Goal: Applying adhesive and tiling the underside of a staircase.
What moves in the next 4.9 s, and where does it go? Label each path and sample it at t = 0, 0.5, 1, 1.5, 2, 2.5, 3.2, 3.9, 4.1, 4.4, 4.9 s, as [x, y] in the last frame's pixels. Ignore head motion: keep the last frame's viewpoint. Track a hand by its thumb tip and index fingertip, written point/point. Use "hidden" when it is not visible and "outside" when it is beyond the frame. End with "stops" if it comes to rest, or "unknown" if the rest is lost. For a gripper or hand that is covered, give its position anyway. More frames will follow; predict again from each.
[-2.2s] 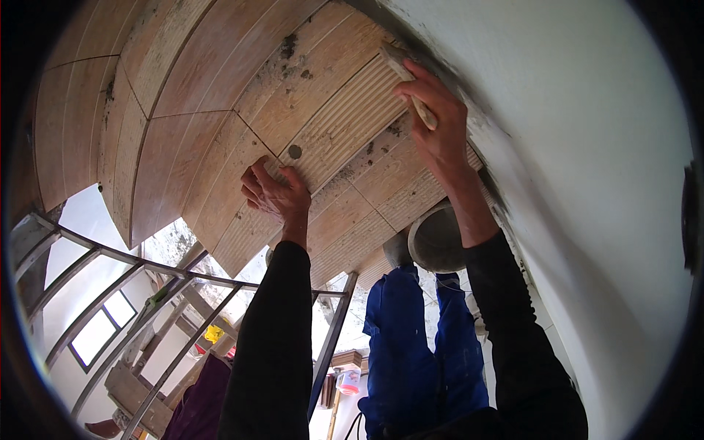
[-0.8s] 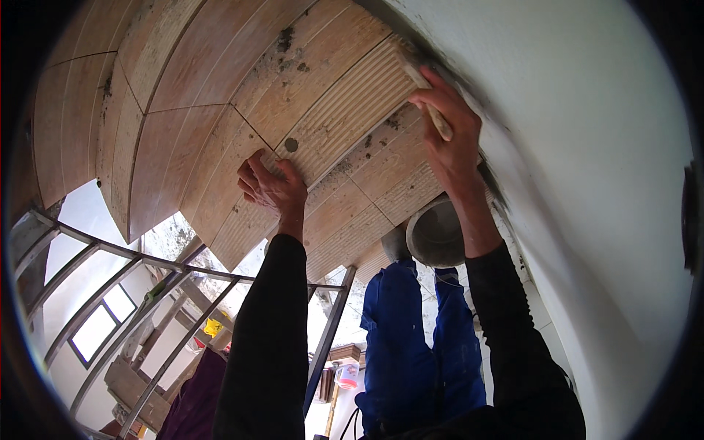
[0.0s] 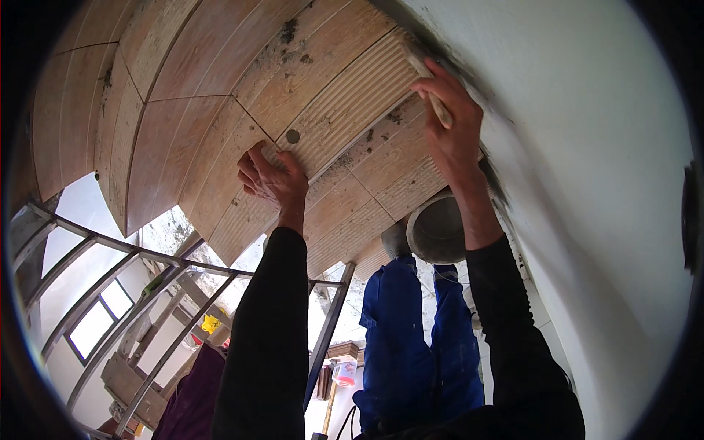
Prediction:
wooden-handled paintbrush: [424, 75] [431, 86] [440, 96] [443, 165] [443, 204] [441, 229] [388, 74] [416, 69] [448, 107] [414, 63] [440, 91]
right hand: [432, 99]/[418, 87] [438, 112]/[426, 102] [444, 128]/[436, 114] [448, 227]/[446, 224] [437, 238]/[438, 235] [447, 233]/[446, 227] [407, 102]/[413, 85] [425, 84]/[425, 82] [454, 121]/[453, 117] [425, 84]/[426, 78] [448, 112]/[452, 104]

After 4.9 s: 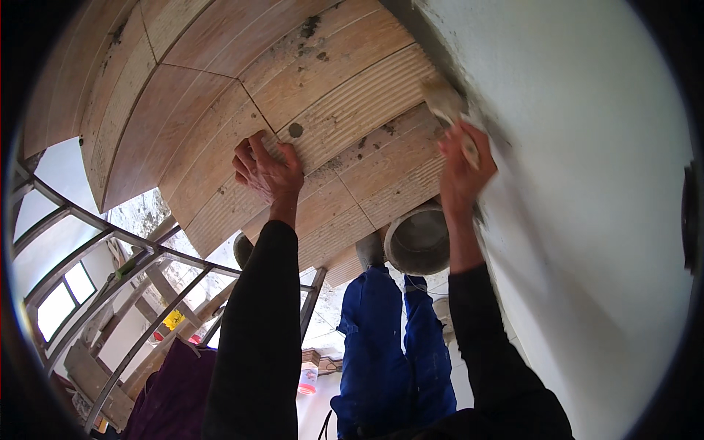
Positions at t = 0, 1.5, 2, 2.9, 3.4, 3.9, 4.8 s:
wooden-handled paintbrush: [449, 108] [405, 157] [430, 111] [433, 118] [413, 133] [421, 242] [413, 245]
small pale sponge: [272, 145] [261, 146] [266, 145] [264, 145] [270, 142] [265, 146] [257, 145]
left hand: [283, 144]/[264, 132] [271, 142]/[255, 131] [274, 140]/[258, 131] [274, 141]/[258, 131] [280, 140]/[263, 129] [276, 140]/[260, 130] [268, 138]/[254, 129]
right hand: [453, 128]/[457, 121] [401, 177]/[402, 162] [428, 135]/[433, 118] [438, 131]/[440, 117] [424, 150]/[424, 139] [427, 248]/[427, 249] [413, 255]/[413, 258]

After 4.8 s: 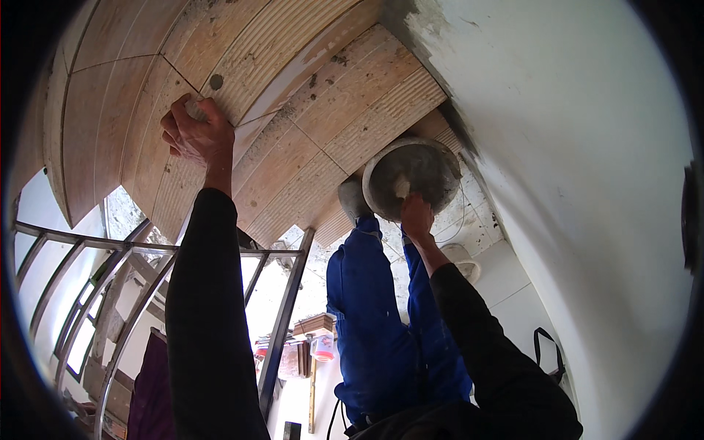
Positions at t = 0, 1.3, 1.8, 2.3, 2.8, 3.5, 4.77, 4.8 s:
wooden-handled paintbrush: [403, 188] [442, 110] [441, 113] [443, 111] [437, 111] [417, 123] [450, 196] [455, 198]
left hand: [203, 98]/[189, 94] [202, 94]/[188, 93] [204, 94]/[188, 92] [201, 91]/[190, 90] [199, 92]/[187, 90] [195, 92]/[182, 94] [192, 85]/[178, 88] [193, 85]/[179, 87]
right hand: [404, 200]/[406, 203] [442, 126]/[449, 113] [440, 128]/[445, 113] [444, 129]/[447, 113] [443, 129]/[446, 113] [423, 140]/[428, 127] [447, 216]/[457, 205] [452, 218]/[462, 207]

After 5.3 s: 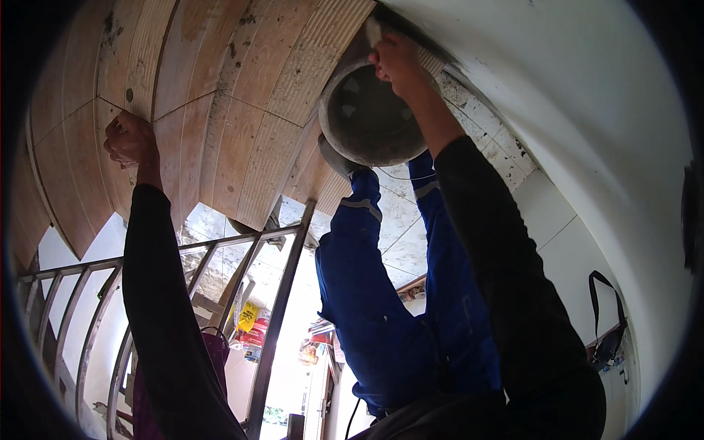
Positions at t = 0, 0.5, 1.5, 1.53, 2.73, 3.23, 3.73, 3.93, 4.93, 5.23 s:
wooden-handled paintbrush: [374, 33] [445, 85] [377, 89] [356, 84] [293, 68] [287, 83] [281, 108] [284, 97] hidden hidden
grey bucket: [376, 112] [376, 112] [278, 169] [263, 164] [265, 64] stops
small pale sponge: hidden hidden hidden hidden [41, 161] [42, 165] [43, 157] [45, 146] [44, 162] [44, 160]
left hand: [124, 111]/[119, 117] [127, 113]/[121, 121] [145, 100]/[132, 111] [145, 101]/[131, 113] [38, 149]/[39, 160] [38, 153]/[39, 166] [41, 144]/[41, 158] [44, 133]/[43, 147] [43, 149]/[44, 162] [43, 149]/[43, 163]
right hand: [379, 40]/[374, 35] [440, 105]/[452, 101] [367, 166]/[381, 199] [353, 166]/[367, 201] [303, 76]/[312, 66] [289, 96]/[301, 109] [285, 107]/[298, 110] [289, 96]/[304, 98] unknown

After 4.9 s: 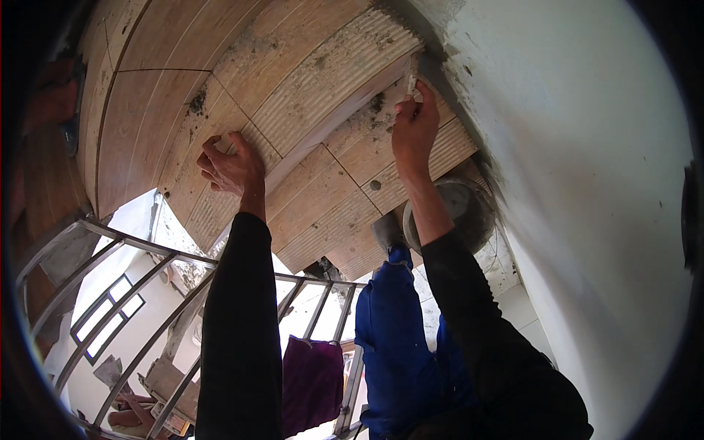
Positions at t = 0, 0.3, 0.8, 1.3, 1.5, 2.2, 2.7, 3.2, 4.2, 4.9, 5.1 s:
wooden-handled paintbrush: [412, 81] [418, 75] [417, 103] [410, 76] [412, 70] [411, 82] [406, 96] [413, 82] [415, 110] [403, 85] [408, 85]
right hand: [408, 98]/[413, 85] [416, 100]/[421, 84] [418, 117]/[420, 106] [409, 88]/[412, 78] [414, 85]/[415, 75] [412, 90]/[410, 85] [412, 88]/[405, 94] [412, 87]/[409, 94] [420, 115]/[412, 115] [403, 94]/[406, 85] [404, 93]/[410, 84]

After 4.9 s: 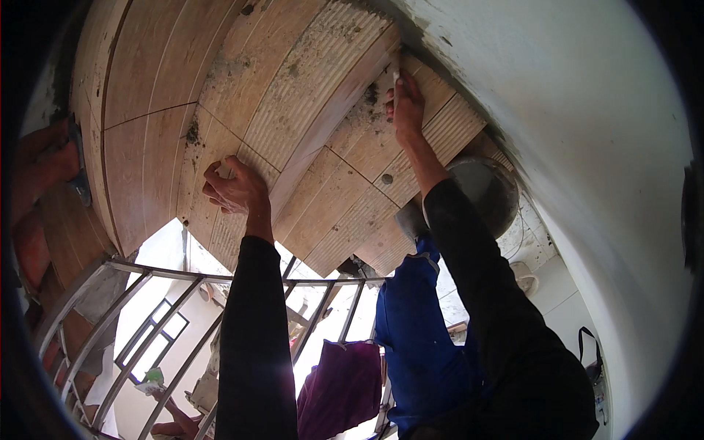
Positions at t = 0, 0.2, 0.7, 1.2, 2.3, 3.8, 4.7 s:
wooden-handled paintbrush: [396, 70] [400, 69] [402, 64] [393, 61] [403, 73] [415, 81] [428, 90]
right hand: [398, 79]/[400, 69] [398, 78]/[403, 67] [400, 77]/[405, 64] [393, 80]/[399, 62] [403, 70]/[404, 78] [420, 74]/[417, 83] [434, 95]/[432, 100]

